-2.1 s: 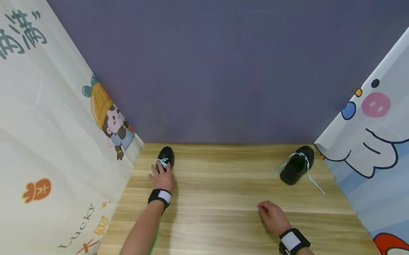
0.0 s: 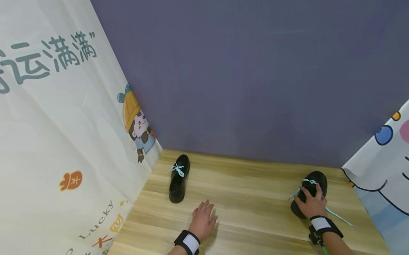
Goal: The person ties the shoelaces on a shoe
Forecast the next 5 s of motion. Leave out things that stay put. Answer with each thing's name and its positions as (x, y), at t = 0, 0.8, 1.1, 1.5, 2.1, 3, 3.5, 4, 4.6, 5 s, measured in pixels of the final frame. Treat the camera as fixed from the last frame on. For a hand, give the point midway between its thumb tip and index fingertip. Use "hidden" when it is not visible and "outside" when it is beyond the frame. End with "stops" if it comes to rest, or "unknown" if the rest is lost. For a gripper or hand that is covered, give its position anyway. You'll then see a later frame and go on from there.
black leather shoe: (309, 193) (274, 208) (263, 212) (249, 219) (236, 227) stops
light blue shoelace: (308, 182) (272, 196) (263, 200) (248, 207) (235, 216) stops
left hand: (216, 213) (221, 211) (222, 211) (227, 213) (233, 216) (233, 220) (226, 222) (218, 216) (221, 224) (223, 219)
right hand: (302, 194) (266, 215) (255, 221) (240, 232) (225, 248) (245, 231) (255, 229) (264, 233) (262, 237) (260, 233)

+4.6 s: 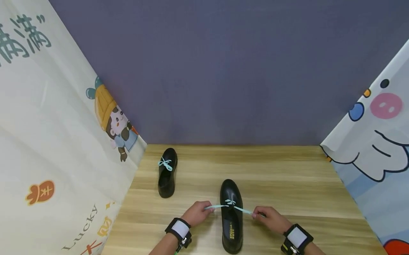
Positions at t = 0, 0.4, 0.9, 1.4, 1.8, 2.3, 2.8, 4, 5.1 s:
light blue shoelace: (230, 205) (230, 204) (230, 204) (231, 204) (230, 203) (230, 201) (230, 196) (230, 195) (231, 199)
left hand: (215, 213) (216, 207) (211, 202) (206, 201) (208, 189) (216, 181) (227, 187) (232, 190) (231, 192)
right hand: (256, 219) (254, 216) (257, 213) (261, 209) (259, 199) (249, 188) (238, 189) (235, 190) (233, 195)

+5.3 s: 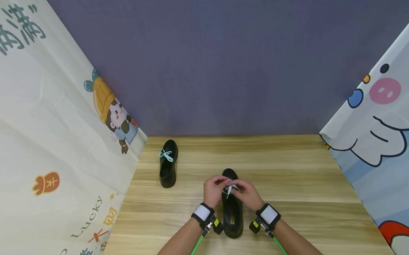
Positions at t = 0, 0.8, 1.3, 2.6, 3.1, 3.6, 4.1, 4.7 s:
left hand: (230, 181) (219, 188) (201, 198) (230, 192) (229, 198) (228, 199) (225, 200) (214, 199)
right hand: (231, 189) (253, 187) (273, 195) (239, 191) (237, 198) (239, 201) (243, 200) (249, 203)

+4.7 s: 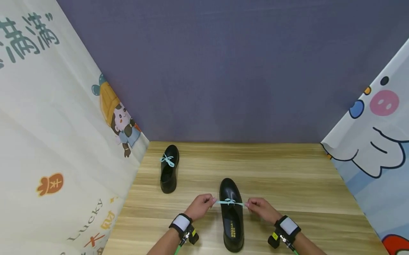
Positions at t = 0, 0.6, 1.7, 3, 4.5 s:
light blue shoelace: (230, 203) (230, 201) (232, 196) (233, 194) (232, 192)
left hand: (215, 205) (220, 194) (225, 191) (231, 190) (230, 190)
right hand: (251, 210) (245, 199) (243, 193) (239, 189) (237, 187)

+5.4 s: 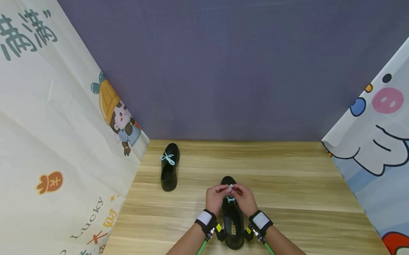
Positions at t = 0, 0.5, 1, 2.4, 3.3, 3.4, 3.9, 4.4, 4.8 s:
left hand: (233, 189) (231, 190) (232, 192) (231, 194) (223, 196) (223, 197) (220, 201) (221, 201) (223, 200)
right hand: (233, 191) (230, 191) (231, 195) (231, 196) (239, 204) (239, 204) (240, 203) (242, 201) (236, 200)

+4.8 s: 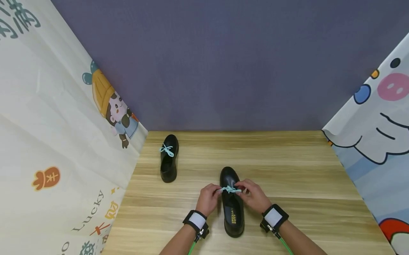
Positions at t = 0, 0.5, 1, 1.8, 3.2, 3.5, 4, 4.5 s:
right hand: (237, 192) (234, 193) (234, 193) (242, 188) (237, 194) (236, 191) (229, 187) (226, 188)

